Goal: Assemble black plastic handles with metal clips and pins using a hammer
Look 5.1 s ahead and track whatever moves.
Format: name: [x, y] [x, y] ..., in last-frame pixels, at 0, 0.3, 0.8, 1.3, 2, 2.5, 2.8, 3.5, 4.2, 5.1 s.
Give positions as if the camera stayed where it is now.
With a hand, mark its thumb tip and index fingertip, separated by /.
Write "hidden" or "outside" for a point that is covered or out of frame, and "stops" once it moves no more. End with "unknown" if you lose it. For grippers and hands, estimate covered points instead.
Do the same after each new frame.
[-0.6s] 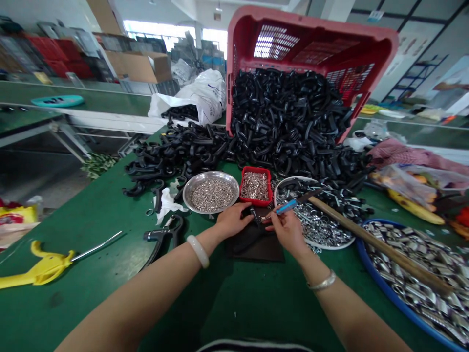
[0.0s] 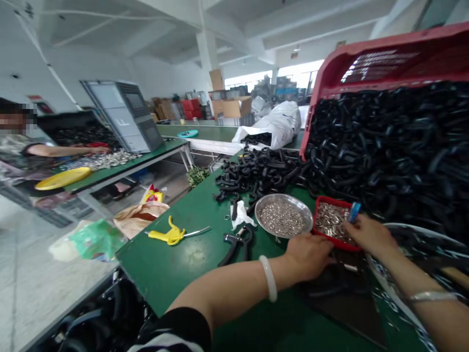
blue-handled pin tool: [355, 212] [344, 212] [328, 213] stops
black hand gripper assembly: [339, 277] [331, 274] [331, 274] [331, 274] [334, 277] [335, 276] [337, 277] [337, 277] [328, 273] [326, 273]
left hand: [330, 252]/[324, 241] [288, 232]/[281, 227] [281, 220]/[281, 220] [296, 226]/[297, 227] [328, 253]/[329, 255] [329, 253]/[329, 253] [347, 255]/[342, 259] [336, 248]/[334, 249] [318, 251]/[319, 249] [325, 257]/[333, 252]
right hand: [343, 220]/[347, 223] [306, 217]/[308, 218] [294, 218]/[292, 220] [342, 238]/[338, 238] [367, 270]/[360, 267] [369, 276]/[361, 275] [354, 257]/[345, 250] [350, 264]/[346, 265] [342, 269]/[339, 270] [345, 274]/[337, 273]

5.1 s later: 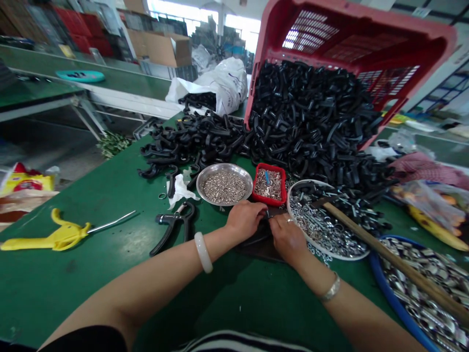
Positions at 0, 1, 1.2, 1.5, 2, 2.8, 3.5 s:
black hand gripper assembly: [262, 229] [262, 229] [262, 229] [261, 229] [271, 229] [274, 231] [278, 231]
wooden-handled hammer: [387, 254] [387, 254] [387, 254] [387, 254] [387, 254] [364, 255] [338, 256]
left hand: [262, 215]/[268, 210] [263, 217]/[268, 209] [262, 217]/[268, 208] [263, 216]/[269, 206] [273, 217]/[280, 209] [271, 230]/[276, 224] [263, 240]/[277, 223]
right hand: [275, 225]/[269, 226] [273, 219]/[273, 222] [271, 219]/[271, 219] [272, 222]/[270, 221] [280, 237]/[273, 226] unknown

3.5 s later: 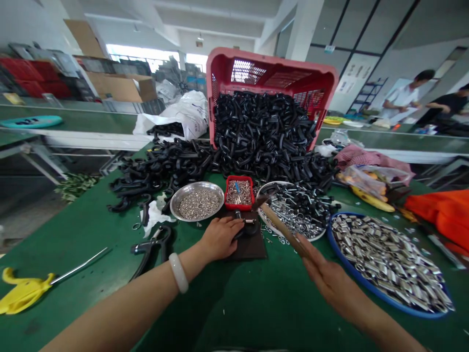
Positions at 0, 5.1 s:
wooden-handled hammer: [289, 236] [305, 230]
left hand: [236, 240]/[246, 223] [230, 176]/[234, 166]

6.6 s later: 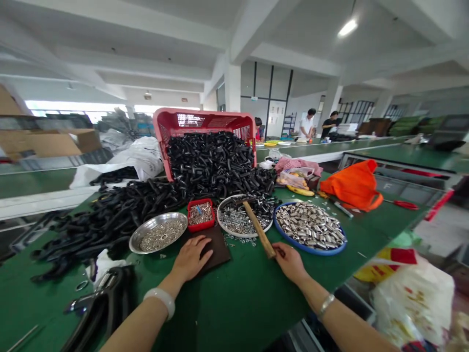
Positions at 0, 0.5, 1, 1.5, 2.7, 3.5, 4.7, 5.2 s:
metal coil spring: hidden hidden hidden [297, 201] [253, 220] [237, 222] [233, 224] [238, 222]
left hand: [211, 250]/[211, 240] [209, 251]/[210, 242] [208, 251]/[210, 241] [215, 243]/[218, 237] [245, 247]/[245, 243] [235, 222]/[234, 224] [206, 199]/[206, 198] [206, 194]/[201, 195]
right hand: [277, 252]/[270, 249] [276, 253]/[271, 250] [287, 221]/[289, 222] [293, 200]/[292, 204] [254, 219]/[253, 218] [240, 214]/[240, 217] [231, 220]/[233, 223] [235, 220]/[236, 224]

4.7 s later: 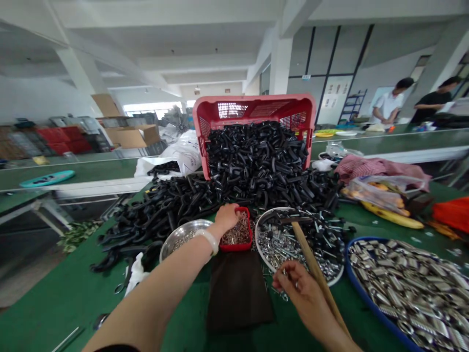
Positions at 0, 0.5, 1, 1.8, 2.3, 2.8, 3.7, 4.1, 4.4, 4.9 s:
metal coil spring: [282, 277] [290, 271] [296, 268] [297, 270] [301, 260] [280, 273] [251, 255] [250, 257] stops
black plastic handle: hidden hidden [245, 234] [257, 268] [266, 294] [268, 314] [248, 287] [247, 289] [247, 292] [250, 291]
left hand: [242, 212]/[242, 209] [242, 202]/[237, 201] [238, 215]/[248, 226] [223, 203]/[220, 197] [273, 257]/[276, 273] [272, 268]/[278, 290] [248, 256]/[252, 266] [247, 256]/[252, 269] [247, 258]/[253, 271] [248, 255]/[258, 271]
right hand: [279, 271]/[281, 271] [286, 270]/[286, 273] [297, 268]/[295, 268] [295, 268]/[293, 269] [300, 263]/[299, 258] [277, 277]/[276, 267] [295, 262]/[293, 262] unknown

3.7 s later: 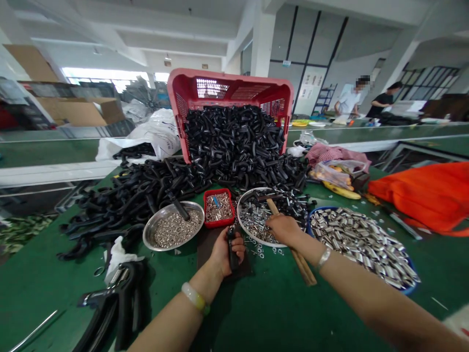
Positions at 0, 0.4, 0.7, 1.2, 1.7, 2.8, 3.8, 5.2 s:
metal coil spring: [234, 226] [234, 227] [234, 228] [234, 229] hidden hidden [227, 229] [218, 233]
bolt with black knob: hidden hidden hidden [239, 235] [234, 233] [241, 226] [232, 256] [241, 236]
left hand: [232, 227]/[235, 234] [231, 227]/[235, 236] [231, 229]/[236, 238] [232, 226]/[240, 237] [235, 226]/[240, 235] [233, 226]/[240, 236] [221, 228]/[234, 243] [240, 230]/[237, 240]

